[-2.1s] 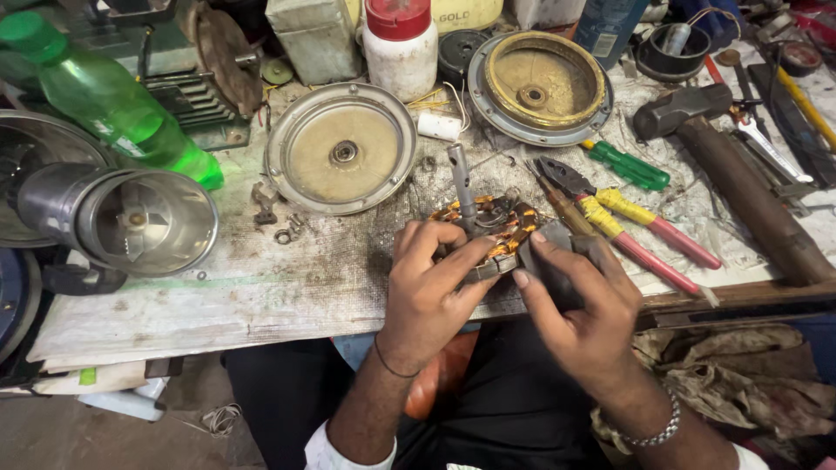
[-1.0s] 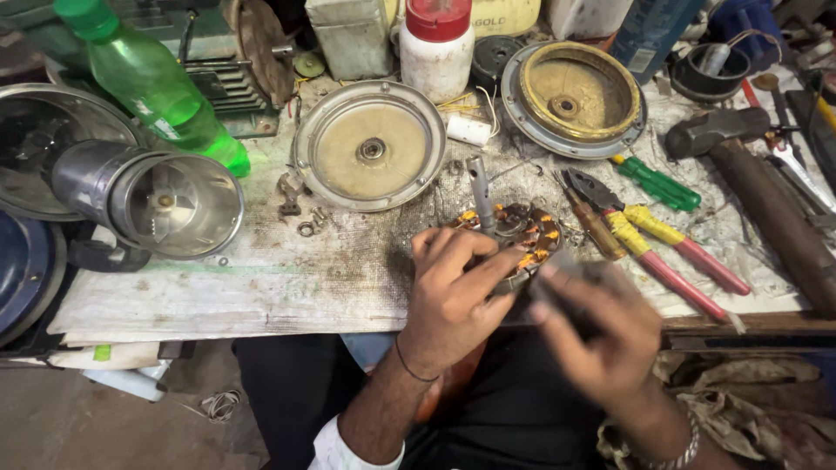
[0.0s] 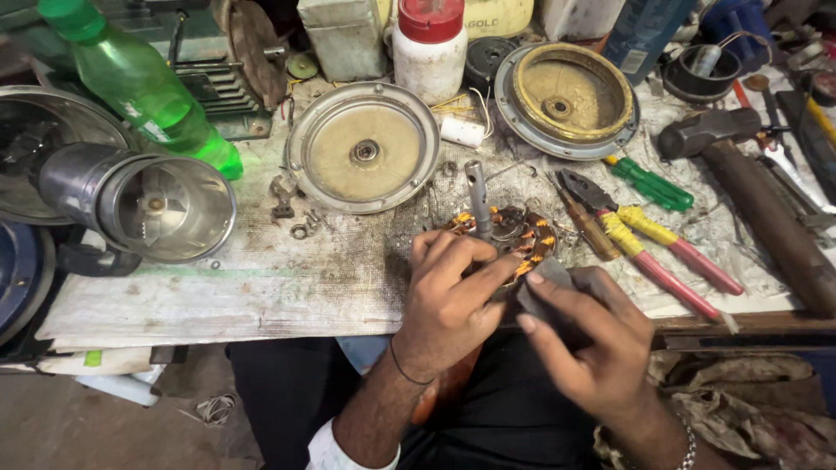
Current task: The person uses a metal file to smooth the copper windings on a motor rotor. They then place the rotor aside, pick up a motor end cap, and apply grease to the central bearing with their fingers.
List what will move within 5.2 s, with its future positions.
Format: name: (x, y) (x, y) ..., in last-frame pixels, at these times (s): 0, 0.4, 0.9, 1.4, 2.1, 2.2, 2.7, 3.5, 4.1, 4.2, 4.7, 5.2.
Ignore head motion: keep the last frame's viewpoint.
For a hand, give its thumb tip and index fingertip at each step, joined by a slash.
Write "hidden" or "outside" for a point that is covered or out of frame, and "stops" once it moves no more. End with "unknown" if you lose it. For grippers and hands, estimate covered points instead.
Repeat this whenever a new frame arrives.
folded piece of dark grey sandpaper: (554, 295) (573, 276) (568, 283) (579, 268) (575, 273) (553, 298) (551, 300) (552, 298) (560, 290) (561, 288) (570, 280) (571, 282)
left hand: (505, 291)/(517, 257) (513, 296)/(517, 261) (521, 293)/(520, 249) (507, 293)/(515, 254) (500, 288)/(516, 259) stops
right hand: (530, 309)/(542, 269) (542, 292)/(555, 256) (533, 293)/(556, 260) (545, 280)/(567, 250) (541, 285)/(554, 251) (528, 312)/(540, 274) (529, 309)/(542, 271) (531, 310)/(546, 272) (529, 305)/(544, 267) (530, 302)/(549, 265) (534, 291)/(549, 258) (530, 292)/(546, 260)

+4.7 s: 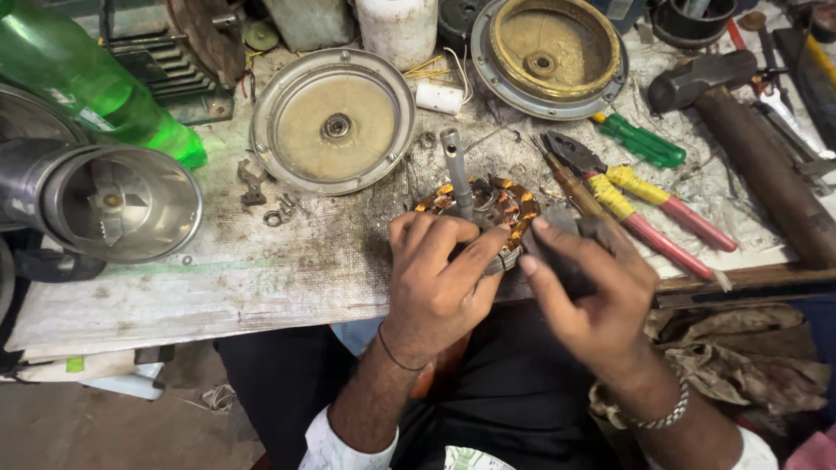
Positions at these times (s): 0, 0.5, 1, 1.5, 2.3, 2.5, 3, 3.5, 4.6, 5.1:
folded piece of dark grey sandpaper: (560, 248) (561, 250) (548, 261) (567, 237) (551, 260) (565, 239) (562, 251) (560, 250) (542, 265) (559, 251)
left hand: (487, 261)/(503, 232) (486, 262)/(503, 230) (480, 263)/(499, 228) (502, 267)/(500, 221) (488, 262)/(500, 230) (493, 268)/(501, 229) (497, 259)/(498, 223) (494, 259)/(488, 236) (491, 258)/(494, 234) (507, 263)/(505, 221)
right hand: (524, 262)/(538, 227) (520, 263)/(534, 230) (517, 276)/(529, 238) (534, 245)/(552, 214) (528, 267)/(542, 226) (529, 259)/(540, 219) (527, 265)/(542, 227) (533, 263)/(540, 228) (511, 283)/(529, 249) (523, 260)/(546, 228)

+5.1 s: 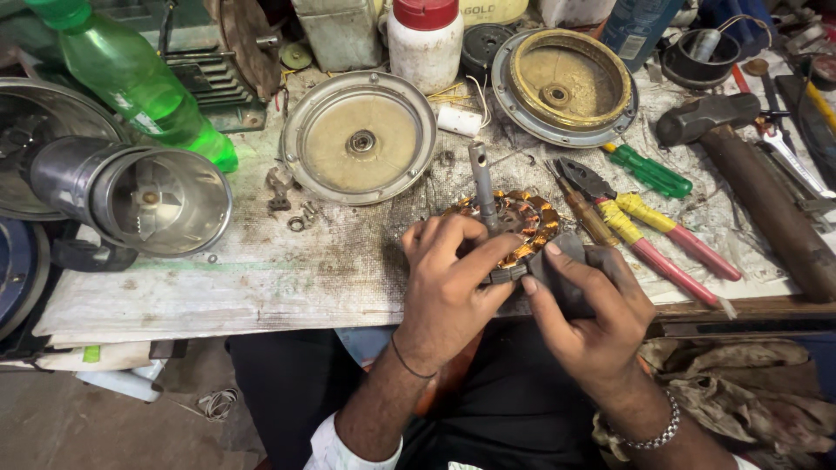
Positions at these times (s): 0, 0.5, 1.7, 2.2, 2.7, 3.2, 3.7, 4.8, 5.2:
motor rotor with copper windings and steel shaft: (496, 235) (485, 236) (479, 238) (481, 239) (481, 240) (480, 239) (481, 238) (490, 234) (482, 239)
folded piece of dark grey sandpaper: (567, 272) (565, 266) (547, 285) (565, 272) (565, 272) (558, 280) (546, 288) (571, 263) (556, 286)
left hand: (516, 281)/(517, 240) (518, 287)/(515, 246) (499, 283)/(510, 246) (509, 283)/(512, 246) (510, 284)/(512, 247) (505, 282)/(514, 247) (511, 280)/(509, 248) (511, 280)/(502, 246) (500, 281)/(508, 251)
right hand: (531, 279)/(556, 248) (533, 276)/(552, 246) (522, 298)/(537, 260) (536, 282)/(549, 245) (530, 284)/(544, 251) (524, 290)/(539, 252) (519, 302)/(536, 265) (536, 272)/(558, 239) (523, 296)/(542, 256)

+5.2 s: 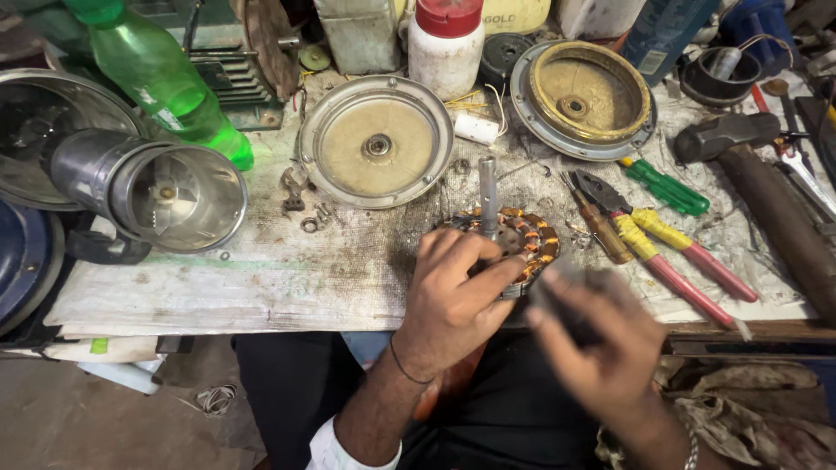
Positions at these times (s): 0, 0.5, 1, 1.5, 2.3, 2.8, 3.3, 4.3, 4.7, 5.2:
folded piece of dark grey sandpaper: (567, 299) (574, 285) (554, 303) (581, 279) (566, 294) (561, 299) (584, 279) (586, 276) (567, 297) (588, 275)
left hand: (510, 291)/(520, 261) (514, 296)/(522, 262) (519, 293)/(516, 261) (519, 294)/(519, 261) (506, 289)/(514, 257) (513, 289)/(512, 254) (528, 290)/(518, 254) (530, 282)/(514, 243) (521, 273)/(513, 241) (533, 281)/(514, 238)
right hand: (533, 307)/(554, 268) (539, 299)/(559, 264) (528, 310)/(547, 274) (542, 293)/(559, 259) (534, 305)/(553, 269) (536, 309)/(555, 273) (551, 291)/(568, 256) (554, 286)/(571, 252) (539, 306)/(556, 271) (556, 287)/(573, 253)

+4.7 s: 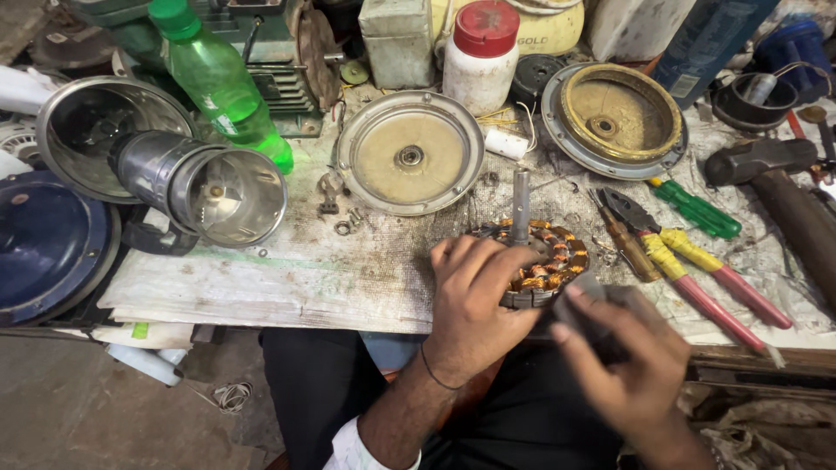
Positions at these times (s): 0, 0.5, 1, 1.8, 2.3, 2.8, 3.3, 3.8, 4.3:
folded piece of dark grey sandpaper: (590, 313) (613, 292) (587, 313) (591, 316) (601, 300) (626, 284) (622, 288) (603, 306) (589, 315)
left hand: (545, 286)/(538, 254) (556, 295)/(539, 251) (548, 278)/(528, 247) (550, 281)/(535, 247) (546, 289)/(525, 245) (557, 291)/(541, 245) (548, 293)/(537, 263) (533, 304)/(536, 276) (534, 299)/(537, 272)
right hand: (561, 322)/(580, 286) (579, 303)/(598, 270) (560, 325)/(578, 290) (561, 329)/(580, 293) (565, 313)/(588, 281) (588, 290)/(617, 261) (584, 297)/(609, 262) (576, 311)/(595, 272) (564, 318)/(585, 282)

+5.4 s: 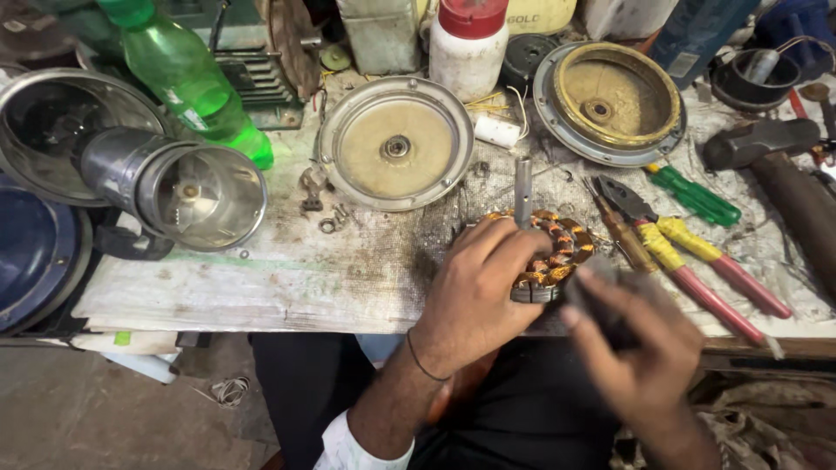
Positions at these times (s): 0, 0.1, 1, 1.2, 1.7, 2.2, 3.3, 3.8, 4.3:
motor rotor with copper windings and steel shaft: (525, 252) (526, 249) (530, 245) (532, 248) (531, 248) (530, 246) (537, 246) (552, 234) (537, 248)
folded piece of dark grey sandpaper: (602, 299) (590, 299) (588, 302) (608, 295) (622, 277) (589, 302) (600, 291) (642, 267) (632, 272)
left hand: (540, 287)/(543, 247) (546, 275)/(541, 239) (547, 277)/(549, 238) (554, 285)/(554, 241) (562, 283)/(543, 240) (558, 271)/(543, 237) (555, 267)/(528, 223) (509, 278)/(513, 229) (492, 255)/(513, 235)
right hand: (569, 305)/(592, 265) (567, 315)/(589, 278) (561, 311)/(584, 271) (575, 294)/(595, 258) (579, 296)/(599, 260) (562, 314)/(582, 274) (565, 301)/(594, 264) (601, 266)/(627, 243) (593, 279)/(617, 250)

